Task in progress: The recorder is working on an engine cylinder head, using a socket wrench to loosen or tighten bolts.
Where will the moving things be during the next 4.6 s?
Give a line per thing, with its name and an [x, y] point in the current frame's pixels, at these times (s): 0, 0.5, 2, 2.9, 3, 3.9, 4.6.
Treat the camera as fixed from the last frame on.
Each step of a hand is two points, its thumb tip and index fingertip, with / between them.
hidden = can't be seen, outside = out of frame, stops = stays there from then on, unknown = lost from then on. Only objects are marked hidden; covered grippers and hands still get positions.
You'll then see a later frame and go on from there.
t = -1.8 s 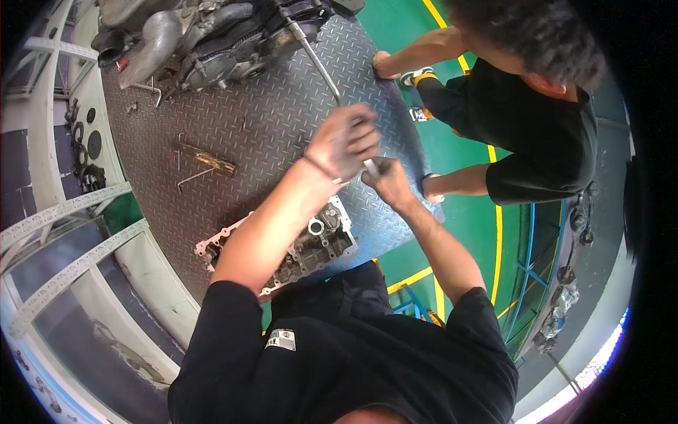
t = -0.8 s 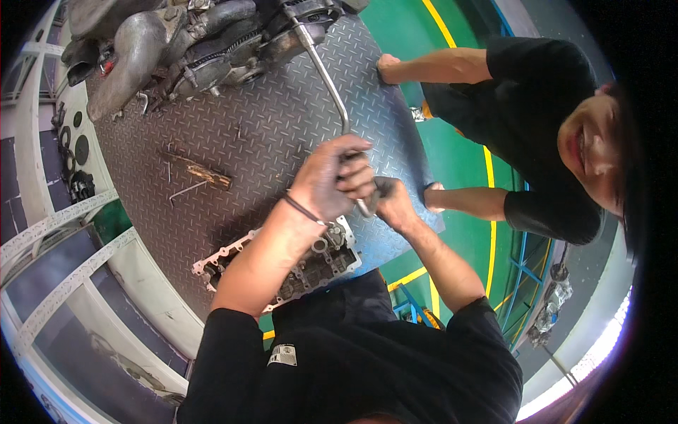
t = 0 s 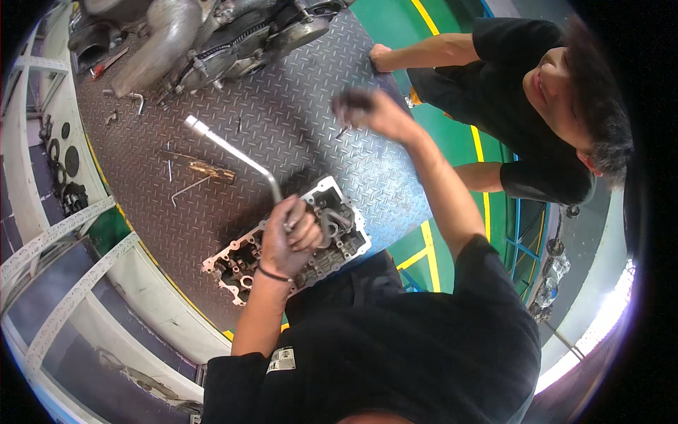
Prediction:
chrome speed handle wrench: [275, 191] [210, 277] [295, 387] [232, 412] [225, 410] [146, 381] [56, 277]
chrome wrench socket: [195, 124] [151, 242] [339, 341] [238, 372] [221, 370] hidden hidden
left hand: [292, 193]/[289, 222] [226, 267]/[231, 285] [299, 362]/[289, 360] [231, 399]/[230, 399] [227, 400]/[227, 401] [152, 371]/[153, 375] [65, 274]/[68, 277]
right hand: [345, 118]/[339, 105] [310, 16]/[318, 17] [345, 325]/[357, 333] [231, 375]/[238, 372] [217, 375]/[222, 370] [185, 259]/[192, 257] [154, 213]/[155, 219]

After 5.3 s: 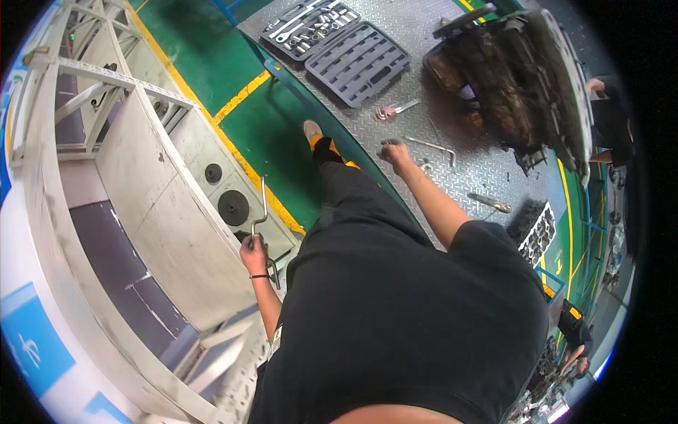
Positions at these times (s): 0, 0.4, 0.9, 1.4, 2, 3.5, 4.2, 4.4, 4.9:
chrome speed handle wrench: [255, 226] [208, 174] [222, 11] outside outside stops
gray plastic socket set case: [334, 46] [334, 46] [334, 46] [334, 46] [334, 46] [333, 60] [310, 23] [308, 22] [314, 26]
left hand: [257, 232]/[258, 236] [208, 176]/[209, 182] [218, 11]/[222, 20] outside [322, 28]/[335, 18] [290, 32]/[285, 28] [259, 20]/[261, 22] [278, 24]/[277, 28] [273, 46]/[269, 47]
right hand: [383, 143]/[383, 142] [329, 58]/[338, 56] [333, 46]/[334, 49] [324, 117]/[325, 122] [319, 53]/[324, 55] [388, 100]/[387, 117] [280, 15]/[298, 6] [282, 17]/[299, 9] [285, 22]/[298, 13]

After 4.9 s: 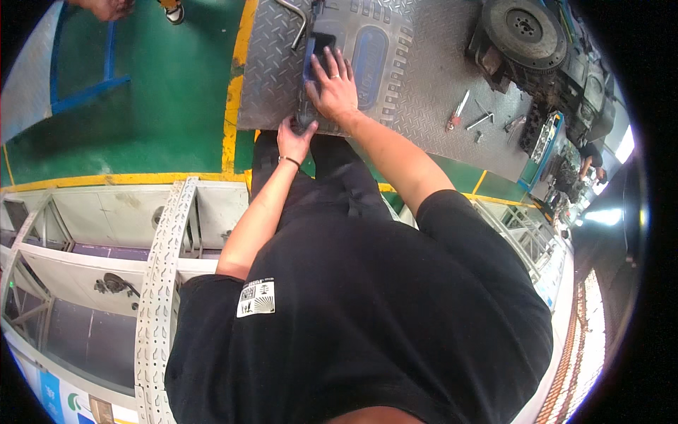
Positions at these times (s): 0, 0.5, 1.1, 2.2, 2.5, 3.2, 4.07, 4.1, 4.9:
gray plastic socket set case: [355, 66] [354, 68] [339, 65] [391, 80] [389, 86] stops
small chrome socket: hidden hidden hidden hidden hidden [353, 64] [347, 35] [348, 34] [359, 58]
left hand: [317, 121]/[293, 113] [299, 88]/[286, 84] [301, 57]/[289, 63] [439, 131]/[439, 120] [354, 77]/[345, 66] [356, 67]/[349, 51] [349, 37]/[339, 31] [349, 36]/[339, 30] [353, 60]/[358, 54]
right hand: [310, 80]/[315, 53] [316, 81]/[326, 58] [311, 82]/[316, 63] [460, 127]/[443, 117] [447, 117]/[448, 113] [376, 48]/[375, 37] [373, 33]/[370, 32] [372, 35]/[369, 33] [371, 76]/[366, 65]

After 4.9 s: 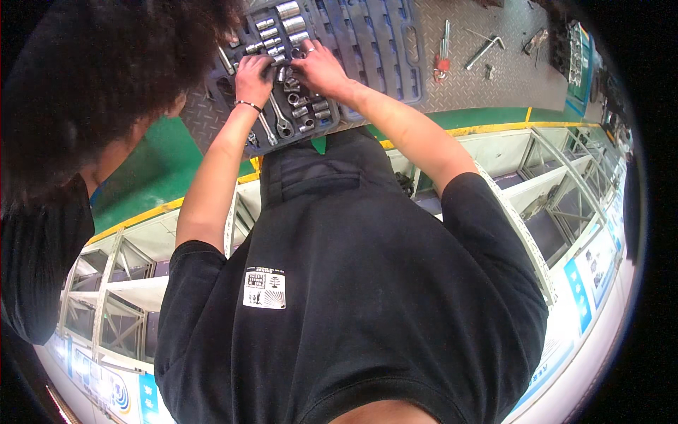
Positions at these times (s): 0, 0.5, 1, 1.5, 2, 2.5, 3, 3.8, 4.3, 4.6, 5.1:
small chrome socket: [278, 59] [278, 60] hidden hidden hidden [270, 113] [265, 106] [240, 125] [245, 131] [250, 132] [267, 127]
small chrome socket: hidden hidden hidden hidden [319, 45] [285, 126] [269, 123] [245, 138] [251, 145] [255, 145] [266, 136]
left hand: [273, 66]/[273, 58] [273, 64]/[274, 53] [278, 66]/[274, 54] [280, 78]/[273, 70] [254, 104]/[244, 100] [263, 112]/[268, 113] [258, 102]/[269, 93] [237, 114]/[243, 118] [242, 121]/[248, 126] [247, 121]/[252, 126] [261, 118]/[268, 120]
right hand: [302, 69]/[292, 60] [292, 72]/[297, 64] [268, 11]/[276, 8] [271, 10]/[284, 6] [330, 47]/[330, 43] [294, 127]/[298, 121] [285, 140]/[273, 126] outside [265, 14]/[255, 2] [275, 23]/[264, 6] [271, 18]/[264, 12]

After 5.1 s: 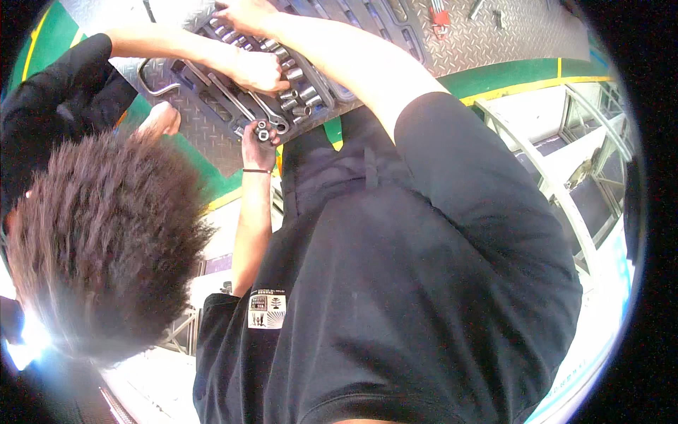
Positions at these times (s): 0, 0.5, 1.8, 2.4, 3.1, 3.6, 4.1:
small chrome socket: [262, 127] [277, 122] [243, 129] [259, 88] [257, 98] [227, 95] [233, 104]
left hand: [253, 119]/[262, 120] [278, 120]/[274, 112] [237, 123]/[235, 115] [259, 85]/[252, 77] [266, 94]/[258, 92] [238, 89]/[227, 88] [245, 96]/[236, 96]
right hand: [229, 22]/[222, 18] [337, 91]/[339, 83] [347, 105]/[348, 99] [408, 134]/[405, 131] stops

